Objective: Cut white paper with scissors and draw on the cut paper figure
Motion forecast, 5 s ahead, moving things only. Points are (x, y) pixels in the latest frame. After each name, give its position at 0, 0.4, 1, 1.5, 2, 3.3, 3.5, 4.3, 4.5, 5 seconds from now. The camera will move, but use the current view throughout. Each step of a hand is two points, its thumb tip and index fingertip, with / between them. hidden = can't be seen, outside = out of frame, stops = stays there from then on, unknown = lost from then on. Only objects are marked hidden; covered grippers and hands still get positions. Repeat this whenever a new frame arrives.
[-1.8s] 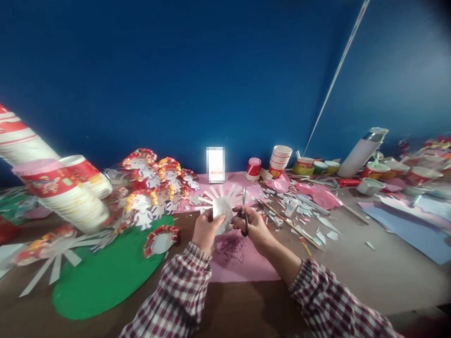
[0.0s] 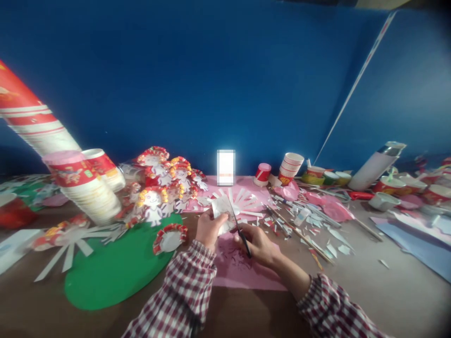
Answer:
right hand: (233, 240)/(233, 238) (234, 240)/(244, 242) (234, 239)/(243, 242) (234, 239)/(236, 239) (234, 237)/(233, 236) (235, 238)/(240, 240) (235, 238)/(240, 240) (236, 237)/(239, 239) stops

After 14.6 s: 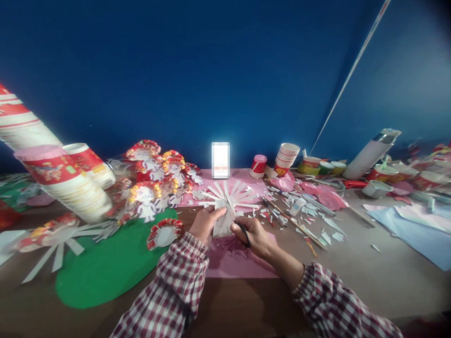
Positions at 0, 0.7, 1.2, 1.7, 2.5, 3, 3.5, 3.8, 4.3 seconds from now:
black-handled scissors: (235, 220) (239, 218) (247, 211) (254, 205) (258, 204) (243, 212) (240, 215) stops
white paper cutout with radiating strips: (223, 209) (222, 207) (227, 207) (234, 214) (235, 207) (222, 200) stops
left hand: (229, 208)/(230, 210) (226, 209)/(225, 205) (229, 211)/(229, 208) (236, 216)/(237, 212) (240, 212)/(238, 206) (218, 200)/(214, 198) (221, 202)/(218, 199) stops
right hand: (230, 228)/(242, 235) (233, 228)/(232, 227) (238, 218)/(237, 211) (246, 214)/(244, 202) (250, 211)/(250, 199) (236, 219)/(233, 216) (233, 223)/(230, 220) stops

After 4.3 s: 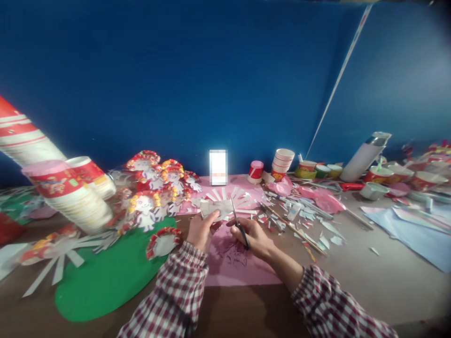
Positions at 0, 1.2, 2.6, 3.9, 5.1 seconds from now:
black-handled scissors: (236, 223) (238, 222) (244, 218) (230, 233) (231, 232)
left hand: (220, 210)/(217, 209) (221, 210)/(218, 208) (230, 216)/(228, 214) (221, 213)/(217, 212) (223, 215)/(220, 214)
right hand: (231, 231)/(227, 227) (230, 228)/(234, 235) (235, 223)/(236, 211) (224, 244)/(222, 236) (225, 242)/(222, 235)

